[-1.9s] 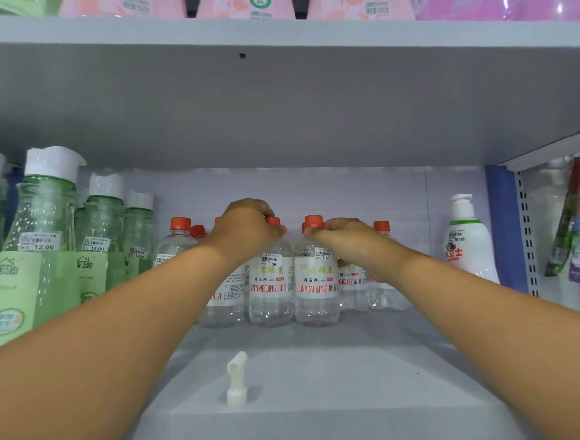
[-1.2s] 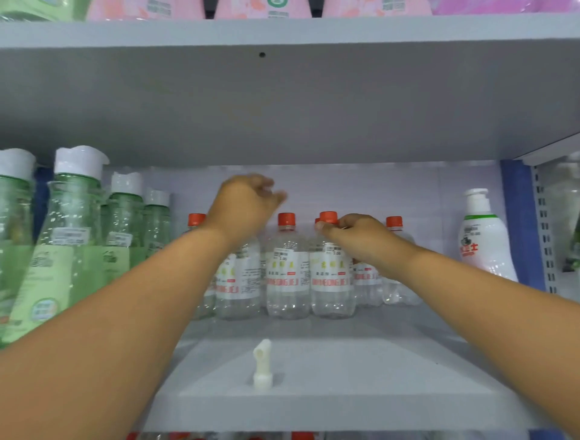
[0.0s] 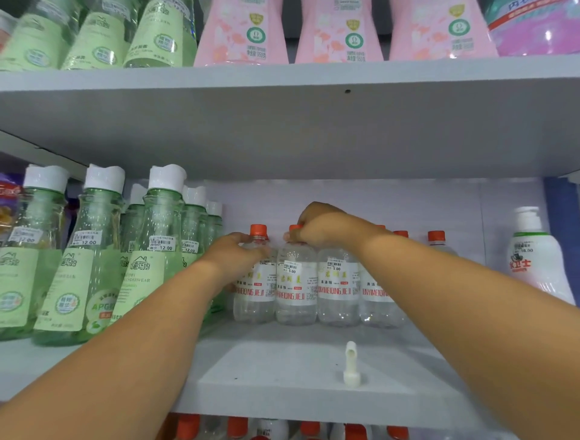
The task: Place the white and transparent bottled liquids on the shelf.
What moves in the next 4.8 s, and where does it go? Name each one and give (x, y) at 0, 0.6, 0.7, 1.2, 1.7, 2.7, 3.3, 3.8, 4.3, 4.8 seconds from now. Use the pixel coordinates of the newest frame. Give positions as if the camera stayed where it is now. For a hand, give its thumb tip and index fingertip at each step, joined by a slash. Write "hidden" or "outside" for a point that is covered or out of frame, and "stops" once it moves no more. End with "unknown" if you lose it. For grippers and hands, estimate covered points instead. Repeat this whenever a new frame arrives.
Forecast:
white and pink pump bottle: (536, 261) (536, 261) (536, 261) (529, 275) (488, 278) outside outside outside stops
white and pink pump bottle: hidden hidden hidden (570, 279) (552, 276) outside outside outside stops
left hand: (276, 247)/(255, 235) (278, 222)/(253, 211) (301, 202)/(284, 194) (515, 241)/(461, 234) (491, 263)/(469, 249) outside outside outside outside outside
right hand: (283, 234)/(306, 241) (350, 208)/(349, 188) (455, 190)/(454, 180) (512, 275)/(511, 265) (537, 221)/(546, 230) outside outside outside outside outside

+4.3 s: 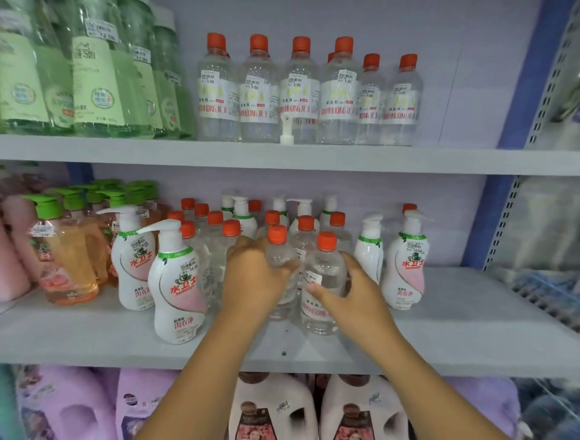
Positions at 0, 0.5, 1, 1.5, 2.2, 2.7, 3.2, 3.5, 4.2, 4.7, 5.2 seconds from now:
clear bottle with red cap: (279, 272) (291, 293) (304, 291) outside (394, 90) (385, 99) (381, 101) (382, 100) stops
clear bottle with red cap: (324, 284) (359, 301) (408, 305) (543, 18) (439, 96) (422, 101) (421, 102) (418, 104) (417, 104) (423, 99) (422, 97)
left hand: (298, 256)/(273, 239) (304, 279)/(295, 254) (335, 272)/(314, 236) outside (431, 39)/(401, 27) (411, 59)/(384, 48) (406, 62)/(380, 53) (407, 63)/(386, 49) (409, 62)/(386, 46) (415, 49)/(380, 7) (292, 245)/(289, 237)
right hand: (308, 284)/(322, 256) (352, 299)/(356, 263) (416, 304)/(400, 262) outside (431, 69)/(433, 77) (415, 79)/(415, 78) (428, 35)/(429, 54) (416, 52)/(416, 59) (417, 50)/(415, 58) (430, 52)/(440, 54) (387, 255)/(387, 233)

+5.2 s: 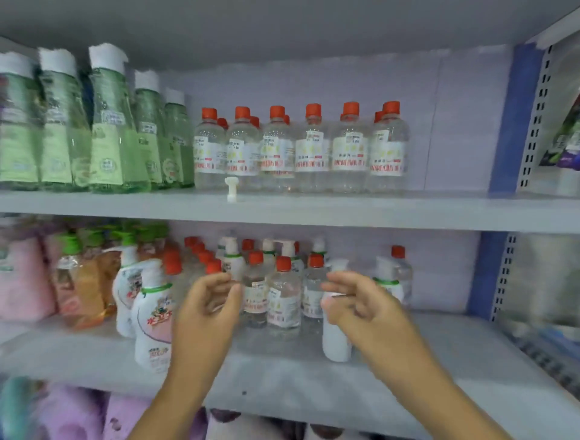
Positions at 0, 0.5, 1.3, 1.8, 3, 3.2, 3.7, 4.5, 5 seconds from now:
clear bottle with red cap: (284, 299) (285, 296) (297, 301) (294, 339) (357, 146) (356, 148) stops
clear bottle with red cap: (314, 292) (313, 293) (330, 317) (362, 357) (409, 144) (402, 146) stops
left hand: (244, 288)/(240, 280) (297, 316)/(273, 293) (306, 325)/(285, 305) (323, 372)/(294, 333) (383, 159)/(356, 152) (384, 157)/(348, 146) (360, 171)/(341, 151) (368, 173)/(347, 155) (371, 173)/(339, 150)
right hand: (317, 303)/(320, 281) (305, 320)/(307, 305) (314, 332)/(327, 310) (337, 389)/(358, 357) (390, 158)/(403, 152) (387, 162)/(401, 154) (387, 173)/(403, 157) (390, 168)/(406, 155) (393, 171)/(403, 156)

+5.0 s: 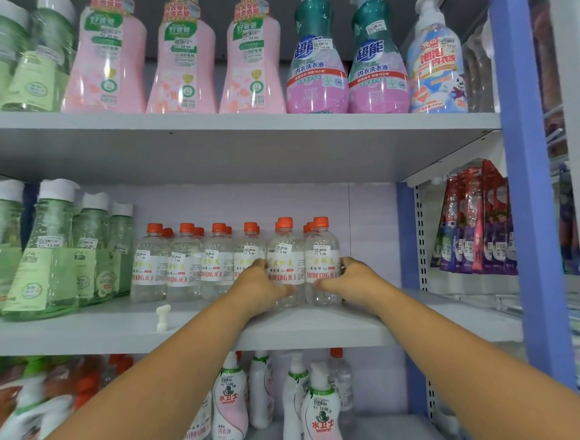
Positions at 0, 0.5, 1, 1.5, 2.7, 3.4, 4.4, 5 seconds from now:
clear bottle with red cap: outside outside outside outside (152, 434) outside (188, 267) (208, 266)
clear bottle with red cap: (193, 409) (193, 409) (193, 409) (193, 409) (195, 419) outside (232, 266) (235, 265)
left hand: (296, 287)/(271, 264) (295, 289)/(273, 267) (290, 272)/(254, 257) outside/(95, 439) outside/(139, 422) outside (201, 281)/(190, 272) (207, 280)/(200, 262)
right hand: (314, 285)/(322, 269) (311, 285)/(323, 269) (315, 280)/(340, 264) outside/(255, 407) (175, 438)/(184, 425) outside (198, 283)/(258, 239) (227, 234)/(254, 232)

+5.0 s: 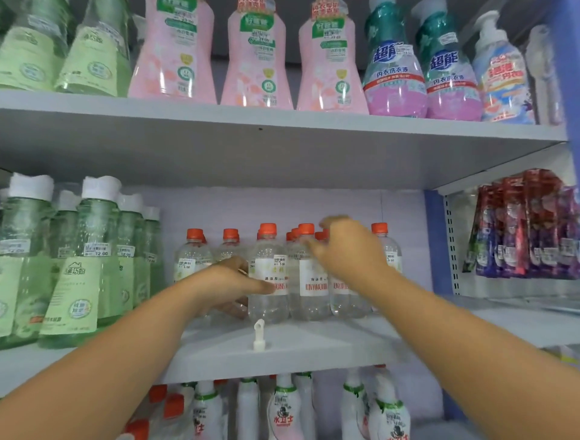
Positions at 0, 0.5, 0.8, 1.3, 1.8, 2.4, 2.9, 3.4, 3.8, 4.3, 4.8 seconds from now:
white and pink pump bottle: (390, 413) (390, 413) (390, 413) (390, 413) (390, 413) (390, 413) (390, 413) (390, 438) outside (331, 427) (331, 427)
clear bottle with red cap: (385, 254) (385, 254) (385, 254) (385, 254) (385, 254) (386, 270) (384, 261) stops
left hand: (275, 289)/(253, 270) (277, 283)/(260, 268) (281, 286)/(262, 269) (279, 287)/(263, 271) (282, 289)/(261, 272) (281, 291)/(259, 279) (196, 418)/(146, 380) outside outside outside outside
right hand: (300, 240)/(320, 238) (300, 227)/(306, 235) (299, 228)/(314, 237) (298, 229)/(306, 229) (390, 220)/(397, 215) (378, 277)/(382, 269) (472, 351)/(488, 321) outside outside outside/(291, 417) outside/(187, 428)

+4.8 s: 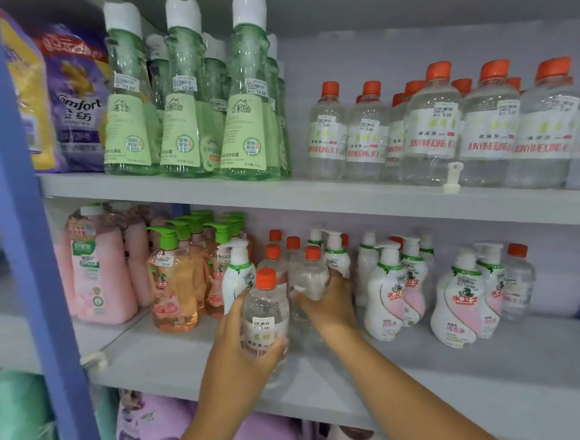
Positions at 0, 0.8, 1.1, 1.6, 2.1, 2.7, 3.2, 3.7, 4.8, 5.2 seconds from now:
clear bottle with red cap: (265, 327) (273, 334) (347, 355) outside (345, 104) (331, 125) stops
clear bottle with red cap: (310, 289) (356, 327) (418, 337) outside (414, 97) (378, 129) (381, 132) stops
left hand: (288, 346)/(254, 292) (294, 355)/(266, 309) (353, 376)/(315, 317) (575, 79)/(479, 22) (368, 127)/(325, 109) (356, 138)/(317, 129) (346, 144)/(328, 138) (348, 144)/(324, 134) (348, 137)/(323, 127) (349, 138)/(323, 129)
right hand: (290, 292)/(320, 273) (336, 343)/(354, 321) (398, 361)/(412, 318) outside (376, 93)/(405, 101) (350, 140)/(397, 95) (374, 49)/(408, 66) (375, 72)/(380, 79) (377, 67)/(377, 79) (371, 77)/(379, 88)

